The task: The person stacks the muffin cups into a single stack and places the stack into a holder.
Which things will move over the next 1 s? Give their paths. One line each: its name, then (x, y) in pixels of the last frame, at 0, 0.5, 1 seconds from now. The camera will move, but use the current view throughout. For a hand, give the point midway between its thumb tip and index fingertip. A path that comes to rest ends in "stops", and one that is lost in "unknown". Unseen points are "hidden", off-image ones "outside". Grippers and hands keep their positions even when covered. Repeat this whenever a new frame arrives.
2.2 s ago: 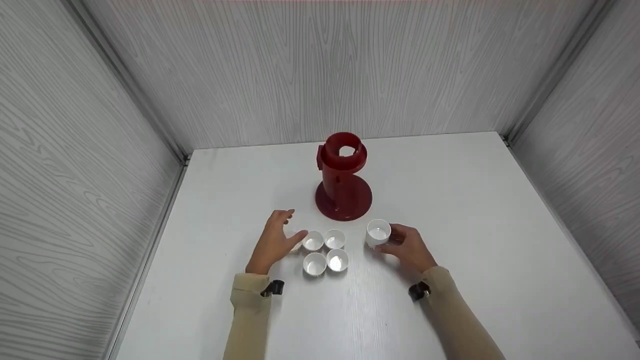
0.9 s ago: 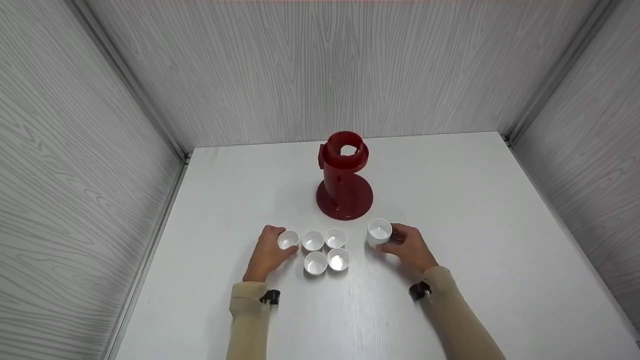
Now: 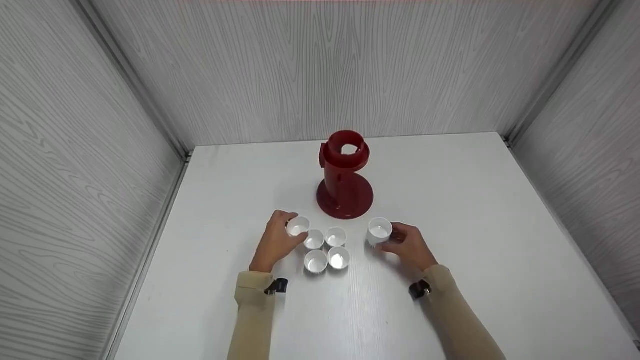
white muffin cup: (298, 227) (320, 217) (347, 213)
left hand: (298, 219) (320, 210) (349, 208)

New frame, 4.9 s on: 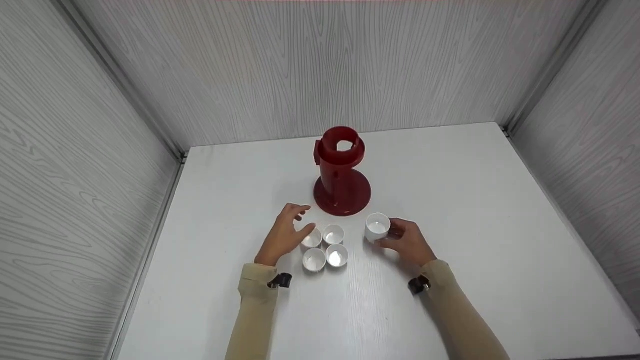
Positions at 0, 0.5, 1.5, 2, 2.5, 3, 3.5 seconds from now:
white muffin cup: (312, 238) (312, 238) (310, 238) (307, 234) (314, 225) (331, 216) (348, 214)
left hand: (309, 211) (298, 229) (307, 233) (303, 229) (311, 220) (328, 213) (345, 212)

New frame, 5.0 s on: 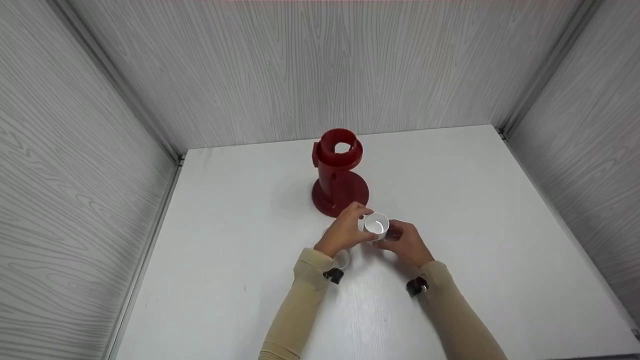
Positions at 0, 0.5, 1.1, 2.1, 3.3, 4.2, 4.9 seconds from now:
white muffin cup: hidden hidden hidden (316, 267) (315, 265) (310, 252) (332, 226)
left hand: (371, 220) (371, 220) (372, 220) (323, 232) (315, 260) (309, 246) (333, 221)

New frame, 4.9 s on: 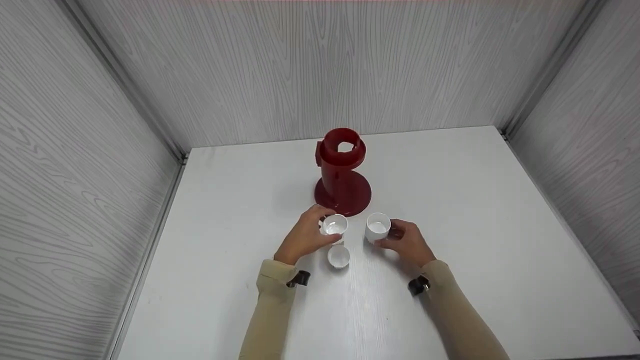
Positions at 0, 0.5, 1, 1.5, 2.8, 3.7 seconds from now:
white muffin cup: (335, 225) (350, 217) (363, 215) (372, 217) (378, 224) (378, 224)
left hand: (335, 220) (351, 213) (363, 211) (371, 212) (377, 219) (339, 216)

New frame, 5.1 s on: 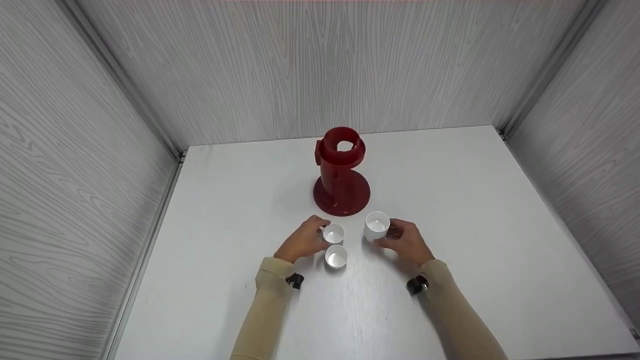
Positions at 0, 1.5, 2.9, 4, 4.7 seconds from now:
white muffin cup: (333, 234) (341, 219) (379, 217) (378, 222) (377, 223)
left hand: (328, 229) (340, 213) (376, 213) (375, 218) (361, 212)

